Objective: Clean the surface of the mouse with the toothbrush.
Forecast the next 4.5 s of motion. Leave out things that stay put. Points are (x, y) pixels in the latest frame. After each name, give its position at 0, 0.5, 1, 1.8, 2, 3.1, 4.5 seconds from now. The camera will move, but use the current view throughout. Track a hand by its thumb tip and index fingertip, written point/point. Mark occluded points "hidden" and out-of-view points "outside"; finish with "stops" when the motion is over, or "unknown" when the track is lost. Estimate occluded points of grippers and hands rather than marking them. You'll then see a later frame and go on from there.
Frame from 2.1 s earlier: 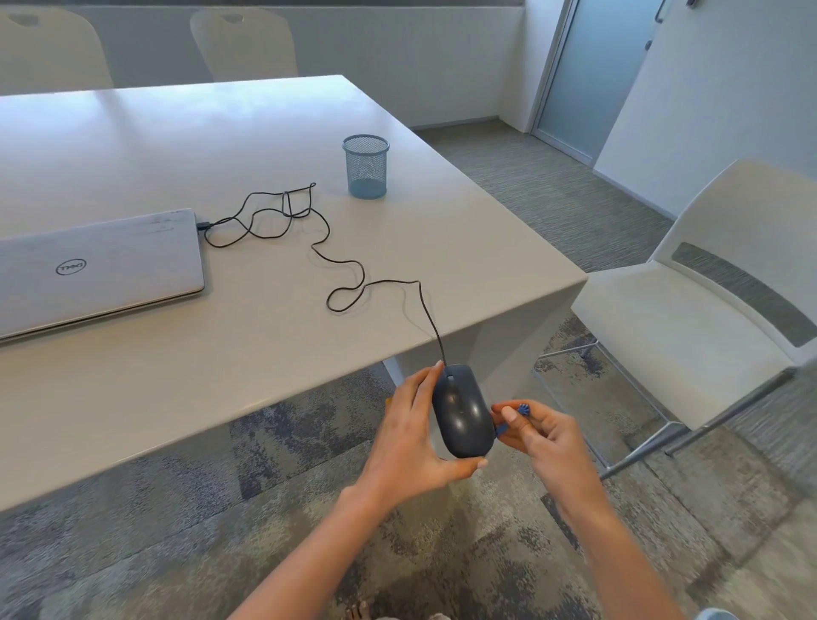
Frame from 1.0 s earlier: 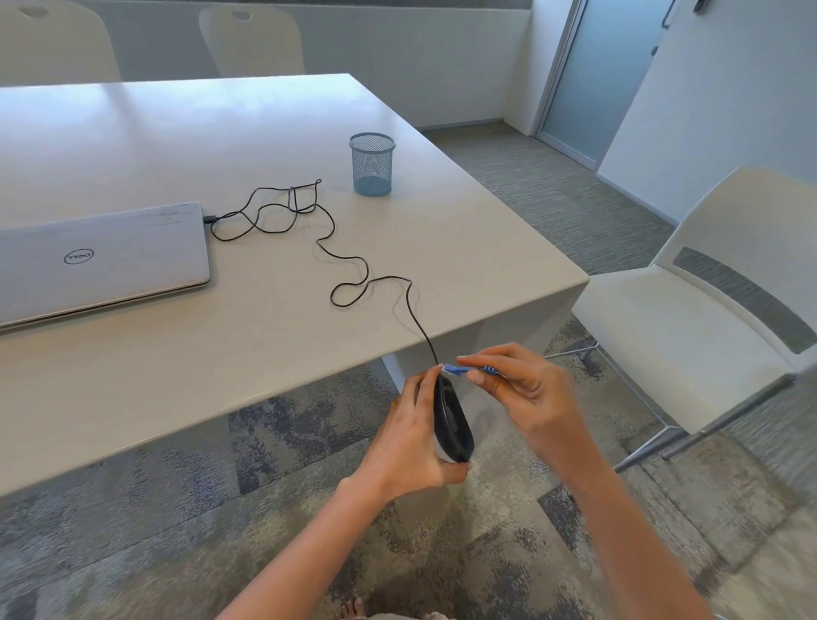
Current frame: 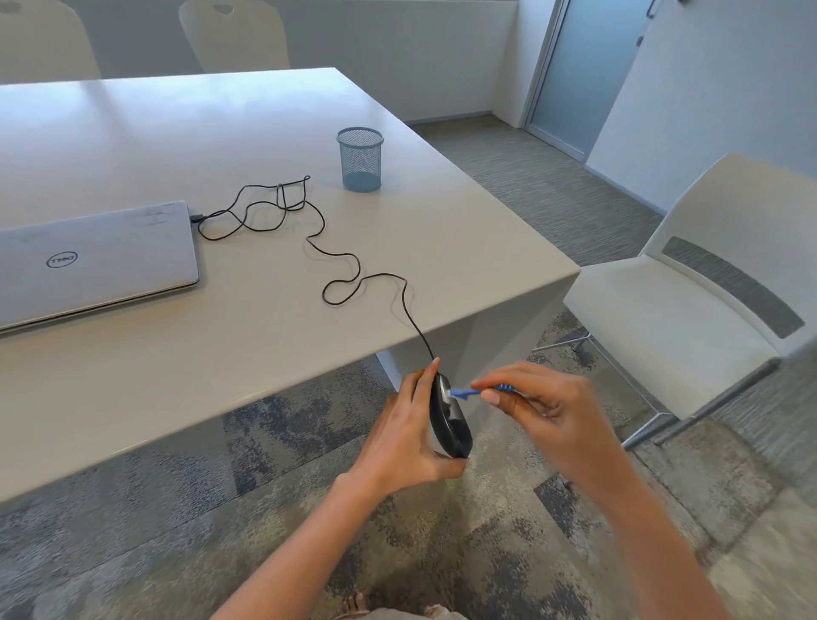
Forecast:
black wired computer mouse: (449, 417) (437, 414) (441, 415) (449, 420) (448, 419) (446, 398) (443, 404)
blue toothbrush: (479, 391) (479, 426) (496, 410) (489, 370) (500, 364) (502, 415) (484, 409)
left hand: (474, 465)/(439, 355) (467, 456)/(427, 364) (467, 463)/(426, 375) (472, 470)/(432, 373) (472, 471)/(429, 373) (472, 440)/(420, 366) (474, 446)/(422, 353)
right hand: (485, 399)/(473, 387) (490, 429)/(478, 422) (519, 396)/(508, 397) (513, 358)/(501, 360) (520, 353)/(510, 353) (495, 407)/(482, 416) (473, 409)/(465, 406)

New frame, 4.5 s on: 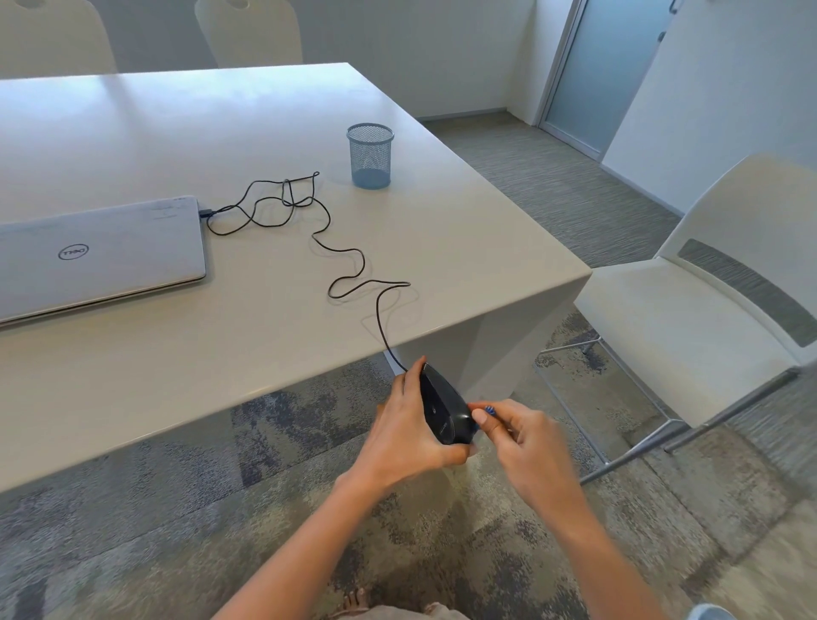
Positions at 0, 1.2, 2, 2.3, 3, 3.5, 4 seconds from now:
black wired computer mouse: (446, 407) (446, 411) (439, 406) (439, 401) (443, 407) (432, 397) (430, 393)
blue toothbrush: (488, 413) (472, 394) (465, 380) (507, 388) (482, 400) (469, 402) (480, 388)
left hand: (476, 451)/(426, 354) (475, 458)/(435, 354) (468, 451)/(424, 353) (468, 443)/(420, 354) (469, 451)/(418, 361) (461, 442)/(399, 345) (464, 440)/(414, 351)
right hand: (477, 413)/(468, 409) (491, 379)/(479, 369) (490, 372)/(479, 365) (515, 371)/(504, 377) (474, 401)/(458, 412) (465, 393)/(452, 400) (486, 368)/(476, 364)

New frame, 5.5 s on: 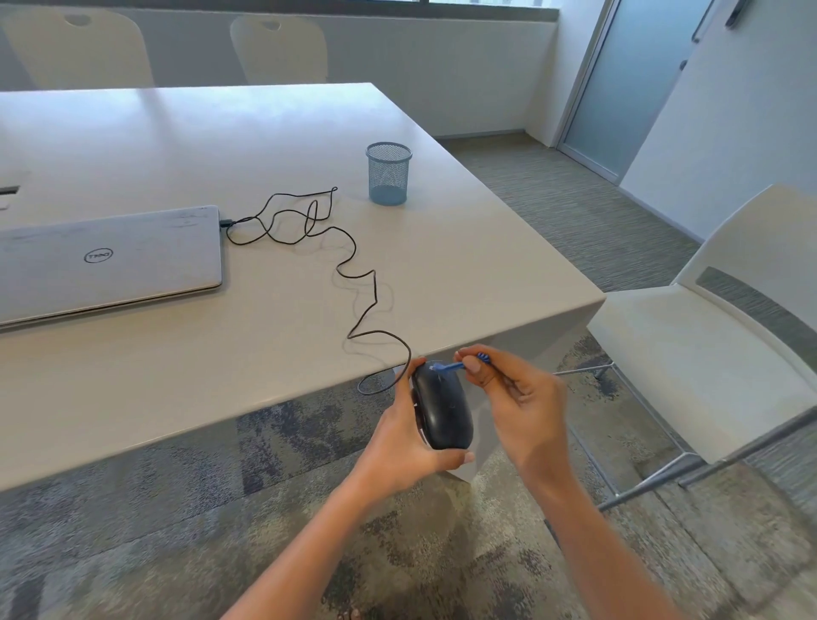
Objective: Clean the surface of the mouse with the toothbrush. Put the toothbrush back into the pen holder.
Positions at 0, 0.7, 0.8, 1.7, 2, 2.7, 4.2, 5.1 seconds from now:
black wired computer mouse: (442, 407) (439, 364) (431, 343) (397, 270) (374, 236) (373, 232) (379, 252) (373, 254)
blue toothbrush: (460, 364) (524, 349) (533, 342) (499, 248) (456, 190) (397, 115) (389, 147) (389, 147)
left hand: (473, 456)/(425, 357) (467, 416)/(420, 314) (463, 399)/(412, 298) (426, 308)/(384, 234) (399, 272)/(363, 206) (396, 260)/(360, 203) (407, 270)/(361, 220) (395, 265)/(344, 215)
right hand: (469, 363)/(463, 352) (559, 343)/(543, 332) (567, 338)/(551, 327) (513, 242)/(509, 231) (471, 187)/(470, 178) (404, 101)/(410, 104) (377, 221)/(381, 241) (379, 231)/(375, 239)

